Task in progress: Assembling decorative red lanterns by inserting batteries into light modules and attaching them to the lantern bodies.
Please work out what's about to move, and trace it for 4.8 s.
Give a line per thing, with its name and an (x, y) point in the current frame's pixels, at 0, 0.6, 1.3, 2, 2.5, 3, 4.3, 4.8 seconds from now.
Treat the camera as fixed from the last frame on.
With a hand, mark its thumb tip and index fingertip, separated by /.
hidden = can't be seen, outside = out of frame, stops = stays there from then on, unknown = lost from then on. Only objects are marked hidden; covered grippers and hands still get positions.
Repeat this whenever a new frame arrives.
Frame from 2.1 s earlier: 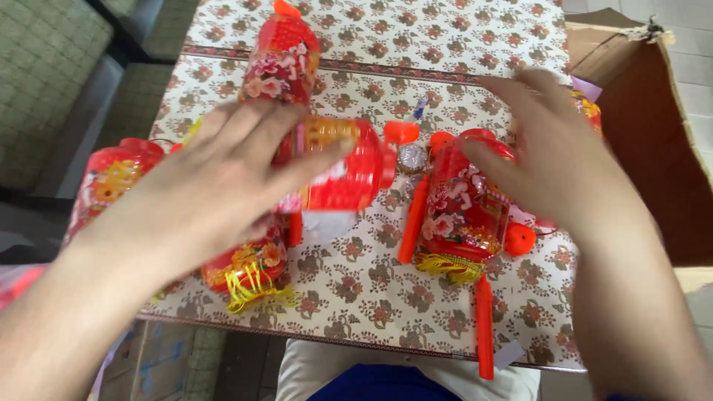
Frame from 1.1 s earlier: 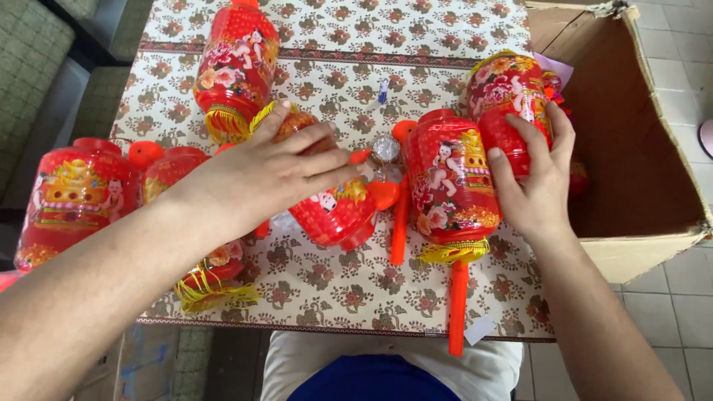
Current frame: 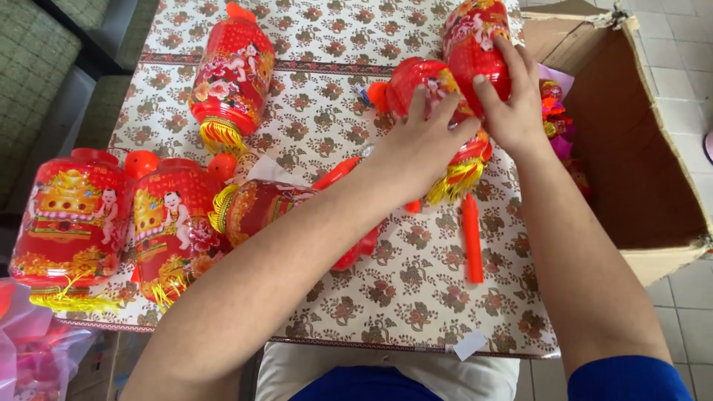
red lantern with yellow tassel: (292, 221) (292, 221) (296, 227) (289, 238) (224, 211) (238, 170) (318, 235) (255, 199)
red lantern with yellow tassel: (437, 115) (426, 63) (415, 73) stops
red lantern with yellow tassel: (477, 50) (472, 23) (471, 31) stops
orange light module handle: (338, 173) (338, 173) (338, 173) (338, 173) (331, 233) (330, 230) (555, 249) (465, 232)
orange light module handle: (413, 205) (401, 167) (387, 125) stops
orange light module handle: (472, 239) (472, 190) (443, 201) stops
blue and silver battery: (365, 97) (365, 97) (365, 97) (369, 92) (371, 88) (371, 162) hidden hidden
left hand: (425, 160)/(473, 125) (420, 118)/(465, 67) (307, 296)/(343, 213) (275, 279)/(343, 209) (205, 261)/(278, 200) (197, 180)/(271, 131) (293, 246)/(355, 187) (347, 261)/(428, 212)
right hand: (481, 74)/(495, 38) (471, 49)/(495, 5) (459, 134)/(463, 98) (366, 109)/(354, 105) (384, 109)/(380, 85) (365, 173)/(369, 165) (538, 219)/(526, 242) (451, 182)/(447, 222)

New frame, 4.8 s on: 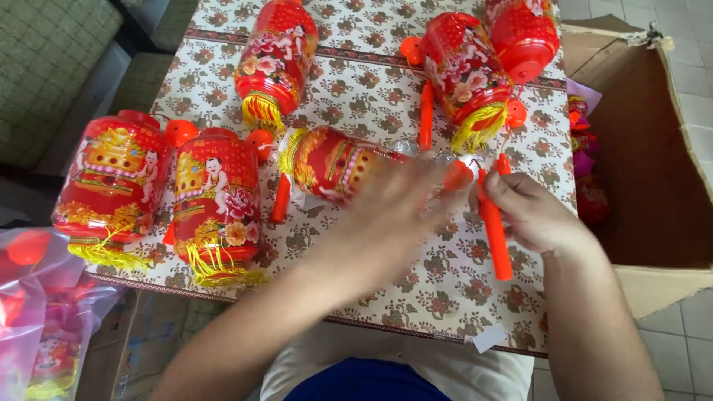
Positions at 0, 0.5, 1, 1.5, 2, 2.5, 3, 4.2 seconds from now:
orange light module handle: (494, 226) (480, 236) (487, 192) (466, 174) (460, 174) (464, 176) (463, 171) (452, 182)
blue and silver battery: hidden (486, 199) (542, 204) (526, 182) (521, 190) (525, 190) (524, 188) (520, 192)
left hand: (383, 236)/(474, 191) (471, 220)/(483, 213) (453, 193)/(481, 162) (425, 176)/(447, 154) (422, 182)/(443, 149) (429, 185)/(443, 151) (434, 178)/(442, 150) (437, 178)/(439, 164)
right hand: (490, 172)/(478, 213) (482, 165)/(453, 196) (506, 186)/(502, 207) (494, 174)/(478, 171) (483, 177)/(473, 164) (484, 183)/(474, 160) (484, 178)/(481, 150) (478, 192)/(467, 164)

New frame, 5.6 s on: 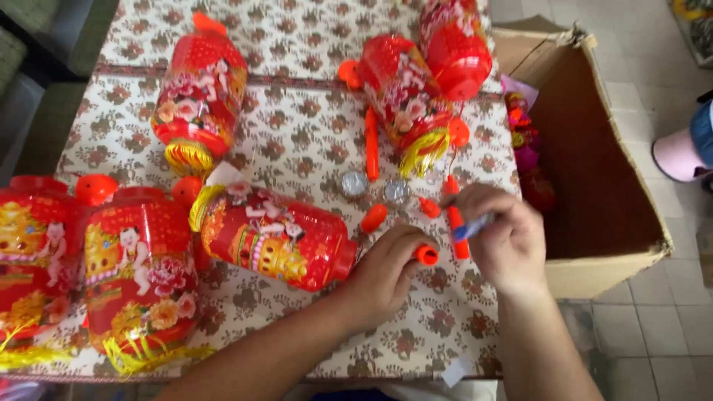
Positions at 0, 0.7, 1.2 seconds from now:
blue and silver battery: (472, 227) (450, 238) (435, 241)
right hand: (499, 225)/(462, 214) (462, 250)/(441, 234) (438, 250)/(424, 230)

